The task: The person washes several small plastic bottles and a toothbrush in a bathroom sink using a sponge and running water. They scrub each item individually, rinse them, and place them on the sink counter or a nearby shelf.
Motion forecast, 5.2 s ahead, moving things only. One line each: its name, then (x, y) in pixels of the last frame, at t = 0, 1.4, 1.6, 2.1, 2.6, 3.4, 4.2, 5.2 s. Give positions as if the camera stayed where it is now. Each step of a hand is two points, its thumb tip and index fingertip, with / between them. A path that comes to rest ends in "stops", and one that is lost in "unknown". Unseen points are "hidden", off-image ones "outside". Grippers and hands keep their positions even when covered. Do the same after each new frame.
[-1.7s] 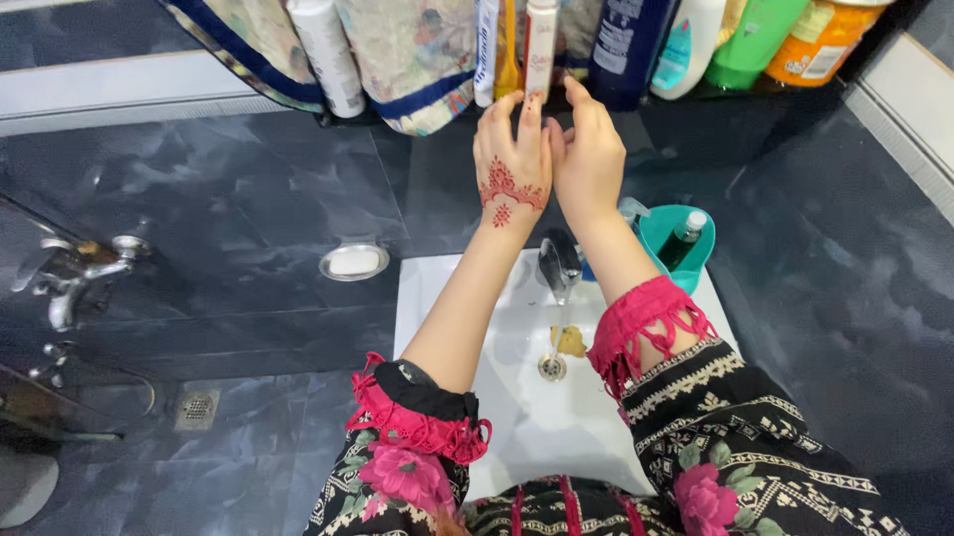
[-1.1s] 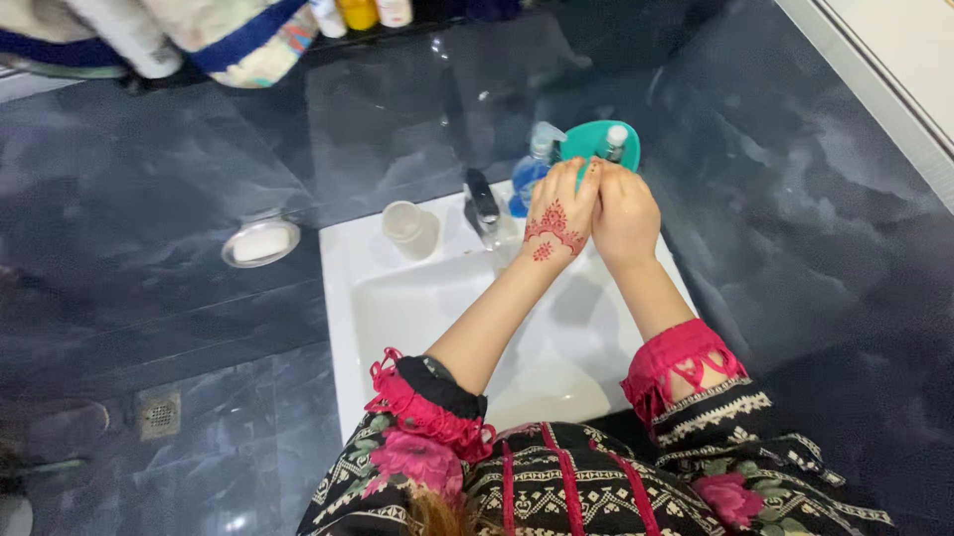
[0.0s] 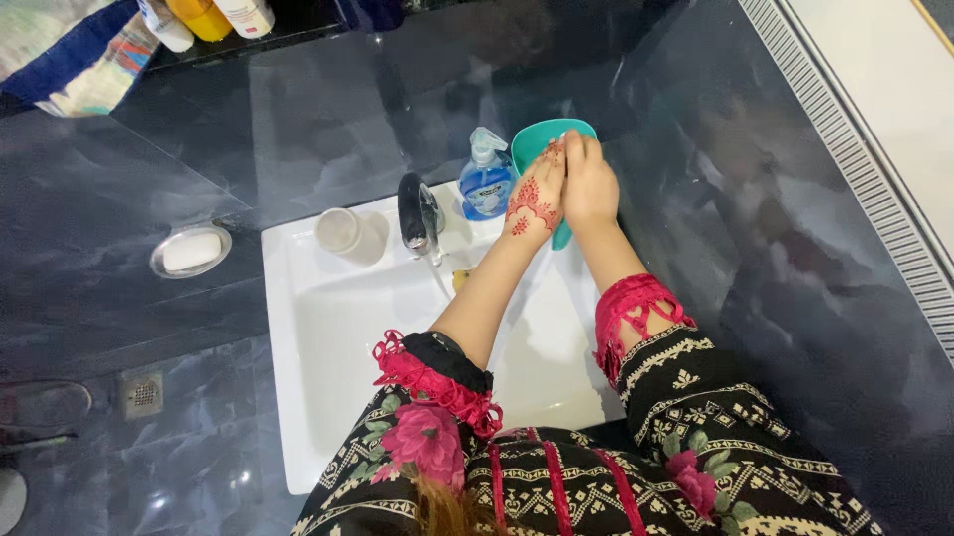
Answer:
left hand: (560, 176)/(561, 139) outside outside outside outside outside (504, 277)/(499, 249) (470, 301)/(478, 295)
right hand: (568, 159)/(570, 132) outside outside outside outside outside (502, 270)/(492, 238) (470, 289)/(463, 286)

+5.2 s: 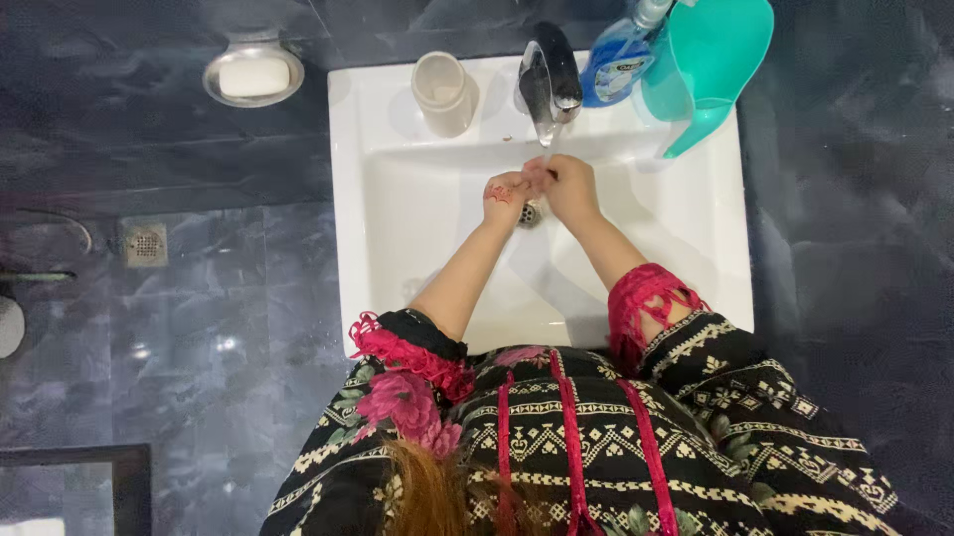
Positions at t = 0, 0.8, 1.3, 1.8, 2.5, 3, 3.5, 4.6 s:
yellow sponge with dark scouring side: (588, 104) (588, 104) (588, 104) (526, 194) (507, 195) (524, 189) (557, 228) (522, 247)
translucent white plastic jar: (443, 94) (443, 94) (443, 94) (443, 94) (443, 94) (443, 94) (496, 164) (503, 212)
left hand: (529, 187)/(538, 182) (510, 209)/(512, 203) (523, 205)/(531, 201) (523, 233)/(529, 226) (487, 187)/(479, 174) (495, 140)/(427, 116) (504, 178)/(487, 128) (495, 225)/(492, 178)
right hand: (539, 174)/(532, 168) (531, 184)/(524, 171) (545, 156)/(542, 169) (544, 227)/(533, 213) (525, 201)/(523, 193) (539, 196)/(546, 176) (572, 213)/(568, 207) (527, 240)/(505, 214)

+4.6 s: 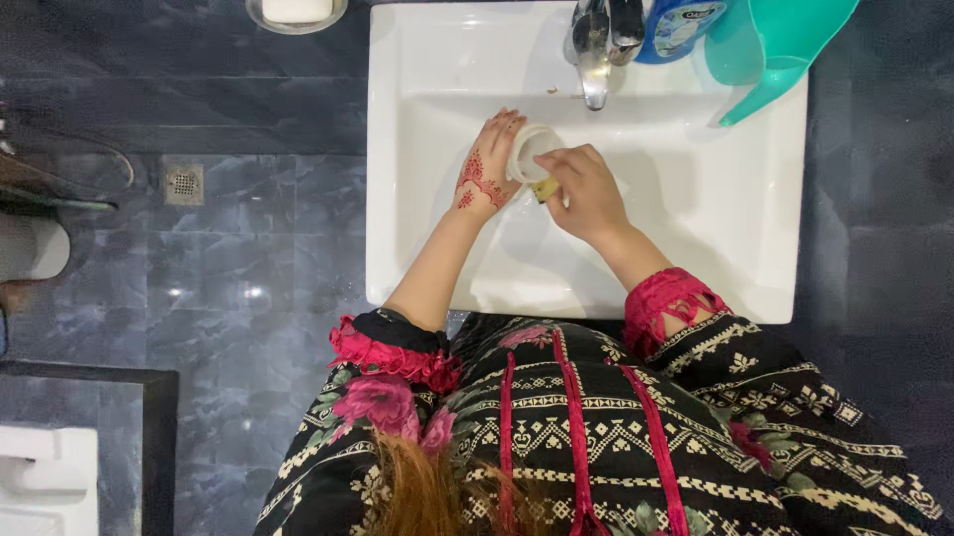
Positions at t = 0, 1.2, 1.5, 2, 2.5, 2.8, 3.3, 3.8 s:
yellow sponge with dark scouring side: (547, 189) (552, 179) (550, 171) (543, 176) (539, 174) (534, 179) (534, 168) (533, 156)
translucent white plastic jar: (534, 155) (511, 156) (526, 145) (527, 142) (516, 142) (506, 152) (485, 129) (493, 140)
left hand: (525, 171)/(525, 117) (496, 172)/(521, 126) (508, 153)/(531, 109) (515, 148)/(536, 109) (518, 144)/(529, 111) (522, 153)/(521, 121) (521, 150)/(529, 110) (495, 134)/(515, 103)
right hand: (558, 190)/(536, 159) (553, 181)/(550, 173) (563, 166)/(554, 155) (553, 168)/(546, 154) (548, 156)/(533, 152) (543, 163)/(530, 162) (540, 149)/(519, 148) (548, 143)/(526, 136)

